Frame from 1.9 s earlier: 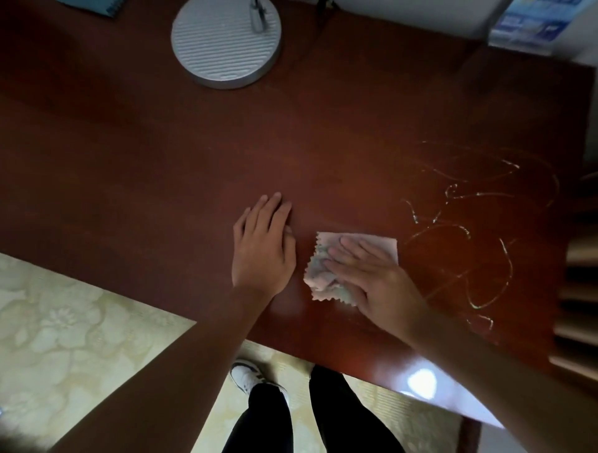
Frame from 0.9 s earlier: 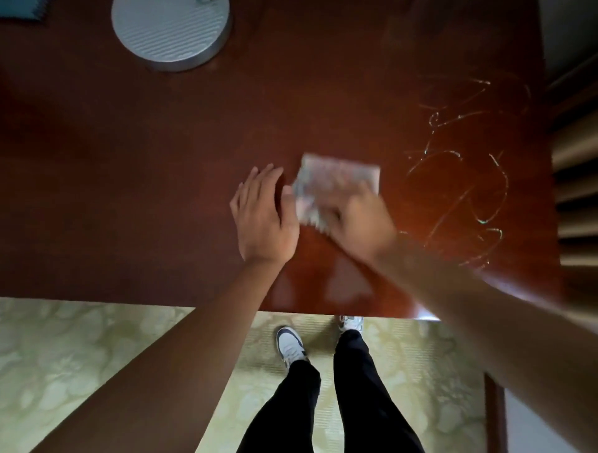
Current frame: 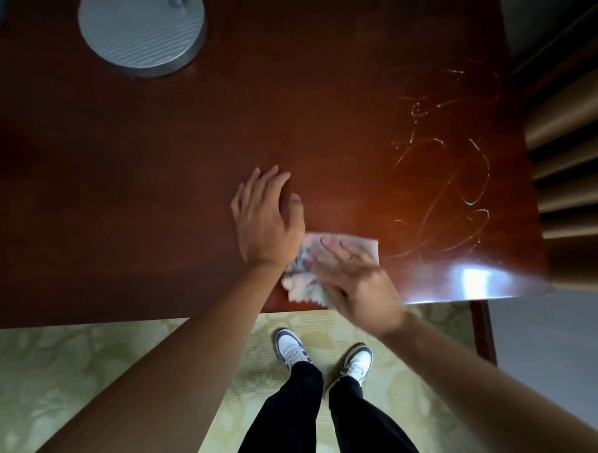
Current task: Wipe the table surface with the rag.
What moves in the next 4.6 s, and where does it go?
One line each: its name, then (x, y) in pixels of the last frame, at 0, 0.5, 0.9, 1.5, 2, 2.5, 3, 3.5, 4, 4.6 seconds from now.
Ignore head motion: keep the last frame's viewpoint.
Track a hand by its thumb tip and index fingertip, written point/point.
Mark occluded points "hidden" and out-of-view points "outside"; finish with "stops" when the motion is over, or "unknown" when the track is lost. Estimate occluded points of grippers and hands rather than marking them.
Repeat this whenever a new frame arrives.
pale pink rag with zigzag edges: (330, 267) (329, 254) (304, 158) (236, 141) (216, 167) (157, 147) (88, 178) (9, 250) (218, 254) (361, 257)
left hand: (291, 195)/(286, 175) (291, 192)/(282, 169) (288, 187)/(268, 165) (185, 190)/(161, 167) (180, 191)/(158, 166) (138, 194)/(122, 175) (43, 299)/(31, 275) outside (170, 219)/(181, 205) (351, 202)/(360, 185)
right hand: (321, 276)/(305, 259) (315, 268)/(298, 249) (292, 165)/(280, 143) (230, 154)/(213, 147) (211, 184)/(188, 181) (148, 162)/(127, 148) (72, 190)/(63, 180) outside (198, 272)/(191, 253) (332, 258)/(334, 233)

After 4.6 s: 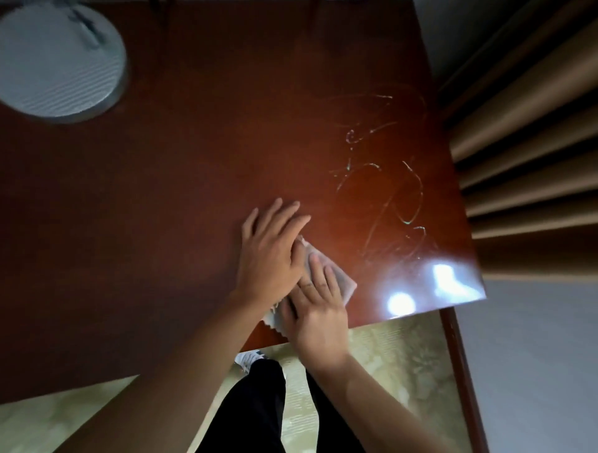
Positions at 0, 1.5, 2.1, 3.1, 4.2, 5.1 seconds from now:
pale pink rag with zigzag edges: (311, 288) (376, 291) (415, 262) (354, 247) (392, 222) (353, 214)
left hand: (296, 236)/(305, 217) (364, 239)/(370, 215) (370, 238)/(368, 216) (314, 177)/(315, 155) (312, 180)/(319, 154) (308, 182)/(316, 157)
right hand: (284, 292)/(283, 267) (354, 293)/(346, 293) (404, 263)/(407, 238) (342, 253)/(346, 226) (381, 221)/(387, 204) (343, 216)/(346, 196)

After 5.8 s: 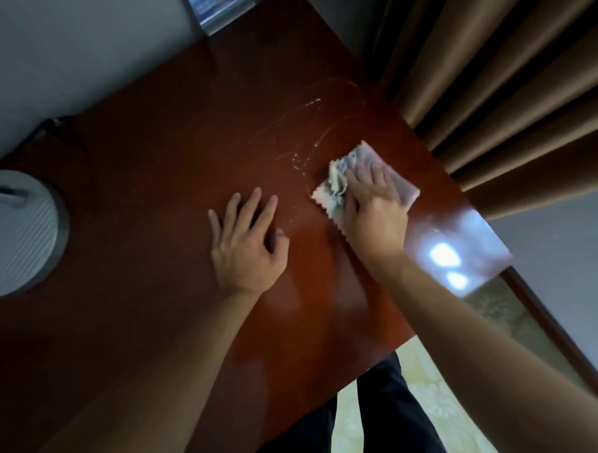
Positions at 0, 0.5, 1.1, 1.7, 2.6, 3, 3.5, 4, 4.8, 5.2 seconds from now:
pale pink rag with zigzag edges: (365, 190) (366, 174) (293, 170) (280, 185) (187, 126) (287, 104) (341, 90) (359, 89) (341, 163) (325, 286)
left hand: (275, 229)/(271, 197) (269, 228)/(268, 199) (237, 195)/(221, 161) (217, 181)/(208, 156) (205, 186)/(174, 161) (204, 189)/(194, 165) (270, 160)/(259, 141) (272, 160)/(258, 142) (274, 158)/(257, 141) (270, 163)/(259, 140)
right hand: (355, 194)/(350, 173) (356, 177)/(350, 157) (286, 179)/(276, 161) (269, 197)/(260, 183) (176, 132)/(162, 120) (283, 107)/(269, 94) (332, 95)/(324, 79) (348, 99)/(342, 78) (331, 176)/(323, 157) (323, 300)/(303, 277)

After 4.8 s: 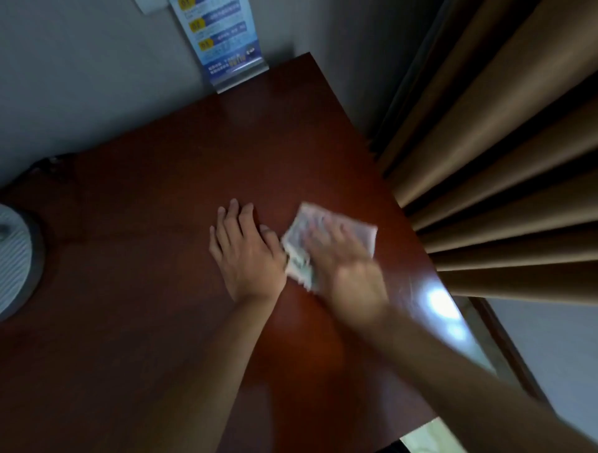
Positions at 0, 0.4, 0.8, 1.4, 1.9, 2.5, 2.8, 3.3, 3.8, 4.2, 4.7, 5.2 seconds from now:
pale pink rag with zigzag edges: (328, 246) (290, 377) (312, 294) (339, 398) (375, 381) (374, 321) (289, 295) (234, 300) (450, 339) (276, 369) (162, 262) (155, 221)
left hand: (260, 229)/(247, 207) (254, 236)/(248, 209) (259, 300)/(264, 271) (293, 335)/(301, 306) (305, 328)/(313, 303) (286, 319)/(294, 294) (208, 334)/(211, 305) (174, 358)/(176, 329) (297, 349)/(306, 324) (231, 346)/(237, 309) (132, 291)/(123, 262) (126, 280)/(113, 254)
right hand: (314, 260)/(311, 234) (284, 394)/(268, 361) (295, 308)/(293, 277) (322, 407)/(317, 376) (358, 391)/(357, 359) (359, 324)/(359, 299) (278, 307)/(278, 279) (219, 313)/(217, 283) (438, 341)/(438, 313) (255, 381)/(250, 355) (153, 276)/(140, 260) (154, 234)/(136, 220)

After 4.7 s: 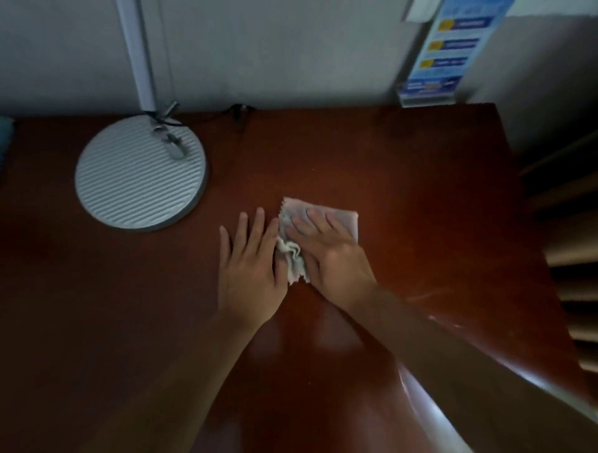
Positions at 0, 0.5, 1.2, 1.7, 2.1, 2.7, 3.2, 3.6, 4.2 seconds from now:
pale pink rag with zigzag edges: (317, 236) (317, 196) (346, 285) (285, 322) (284, 451) (557, 448) (392, 327) (398, 311) (388, 399)
left hand: (278, 252)/(271, 222) (272, 239)/(265, 211) (275, 240)/(267, 213) (211, 344)/(213, 311) (239, 438)/(251, 398) (421, 423)/(421, 386) (316, 430)/(307, 392) (305, 440)/(299, 406) (307, 435)/(299, 402)
right hand: (306, 246)/(293, 226) (313, 207)/(299, 189) (339, 299)/(322, 274) (278, 339)/(265, 311) outside/(245, 438) outside/(540, 418) (387, 346)/(373, 318) (388, 314)/(373, 293) (382, 407)/(364, 391)

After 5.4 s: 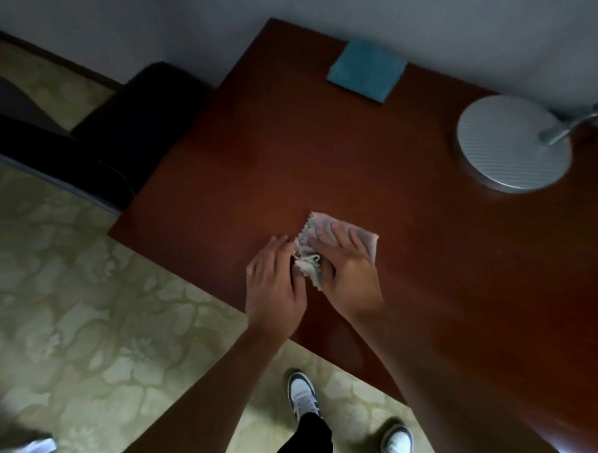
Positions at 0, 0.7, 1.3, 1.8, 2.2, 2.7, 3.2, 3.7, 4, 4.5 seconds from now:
pale pink rag with zigzag edges: (335, 250) (285, 191) (190, 143) (223, 85) (246, 99) (376, 141) (429, 269) (499, 244) (422, 344) (473, 357)
left hand: (294, 267)/(290, 242) (233, 227)/(217, 205) (205, 190)/(189, 178) (222, 153)/(205, 139) (223, 151)/(204, 137) (343, 174)/(340, 153) (381, 220)/(377, 199) (374, 293)/(378, 260) (372, 306)/(376, 270) (378, 337)/(385, 301)
right hand: (328, 259)/(313, 240) (280, 195)/(264, 182) (184, 144)/(171, 144) (216, 83)/(210, 82) (241, 103)/(234, 95) (370, 146)/(363, 131) (421, 278)/(413, 256) (488, 240)/(492, 219) (410, 346)/(407, 321) (461, 357)/(465, 331)

